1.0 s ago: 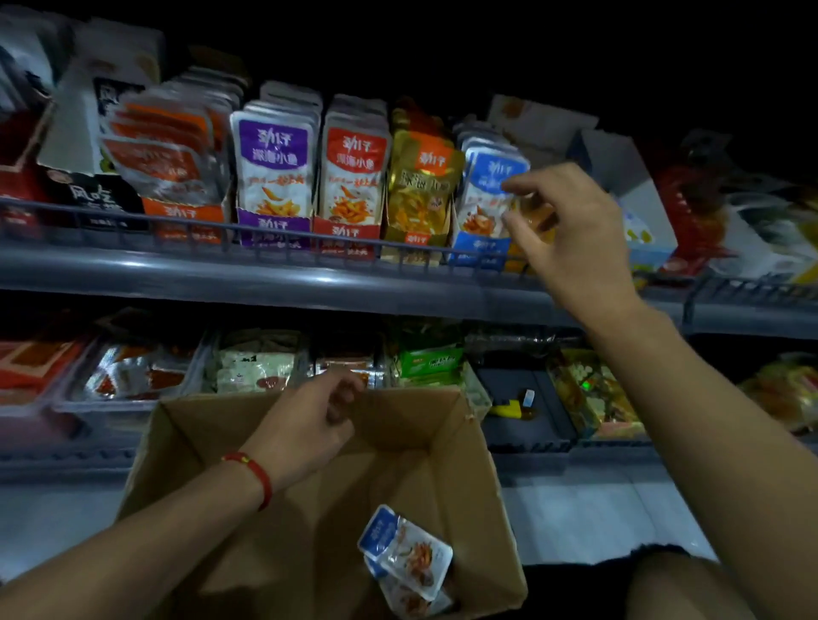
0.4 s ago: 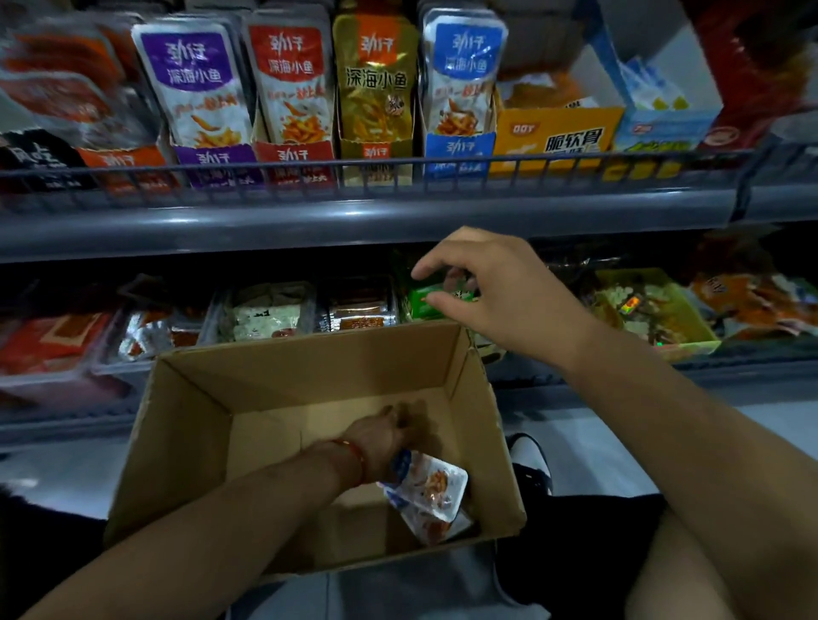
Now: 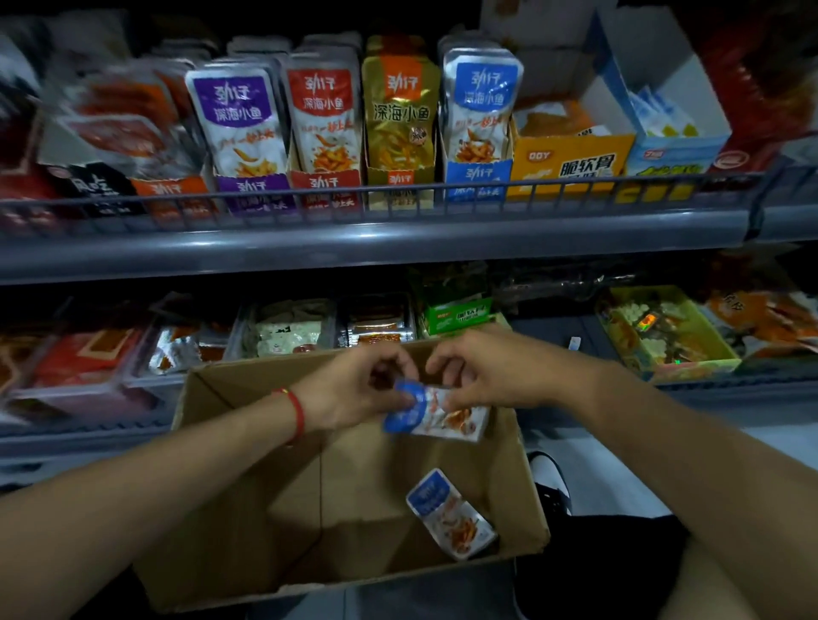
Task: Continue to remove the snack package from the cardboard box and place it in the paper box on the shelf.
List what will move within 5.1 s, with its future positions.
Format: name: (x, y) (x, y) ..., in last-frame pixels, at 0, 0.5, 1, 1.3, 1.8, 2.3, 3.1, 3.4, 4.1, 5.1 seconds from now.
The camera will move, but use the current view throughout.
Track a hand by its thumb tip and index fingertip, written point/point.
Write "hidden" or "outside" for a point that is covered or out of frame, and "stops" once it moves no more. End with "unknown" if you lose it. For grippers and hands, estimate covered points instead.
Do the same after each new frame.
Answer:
blue and white snack packet: (437, 412) (378, 365) (469, 139) (479, 47) (470, 116) stops
blue and white snack packet: (451, 514) (451, 514) (451, 514) (451, 514) (451, 514) (451, 514) (451, 514) (435, 517) (391, 342) (470, 135)
left hand: (409, 400)/(412, 383) (370, 324)/(371, 318) (329, 301)/(324, 280) (322, 308)/(324, 278) (322, 312)/(318, 274) (327, 317)/(325, 278) (360, 355)/(359, 337) (358, 352)/(357, 333) (389, 387)/(401, 368) (371, 346)/(371, 312)
right hand: (442, 401)/(427, 377) (407, 342)/(407, 326) (528, 85)/(518, 75) outside (491, 75)/(494, 62) (492, 81)/(494, 39) (451, 481)/(417, 463) (436, 479)/(429, 469) (447, 308)/(444, 309) (541, 83)/(535, 74)

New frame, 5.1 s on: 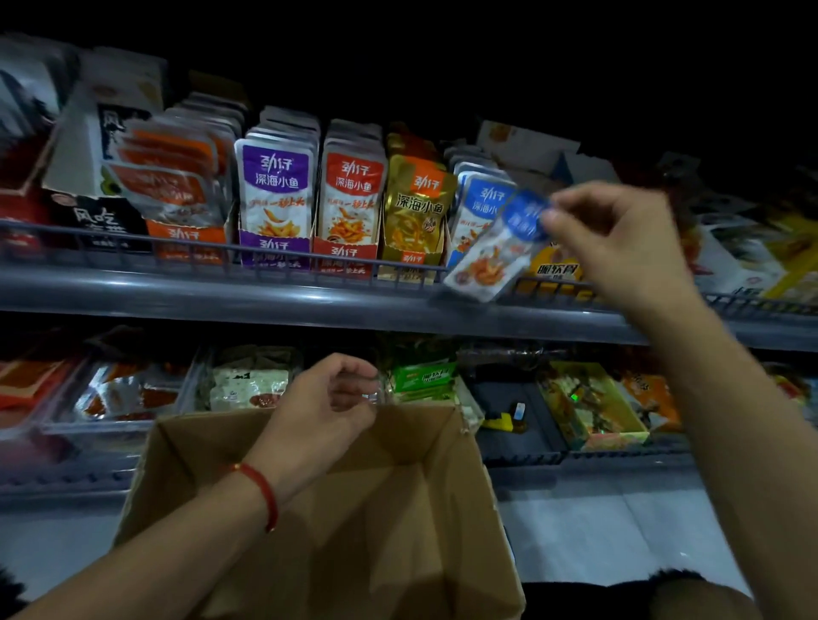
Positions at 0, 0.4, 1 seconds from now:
blue and white snack packet: (500, 248) (498, 197) (475, 220)
left hand: (372, 409)/(377, 377) (355, 406)/(364, 372) (351, 406)/(359, 371)
right hand: (548, 215)/(544, 208) (537, 152)/(537, 145) (499, 188)/(504, 173)

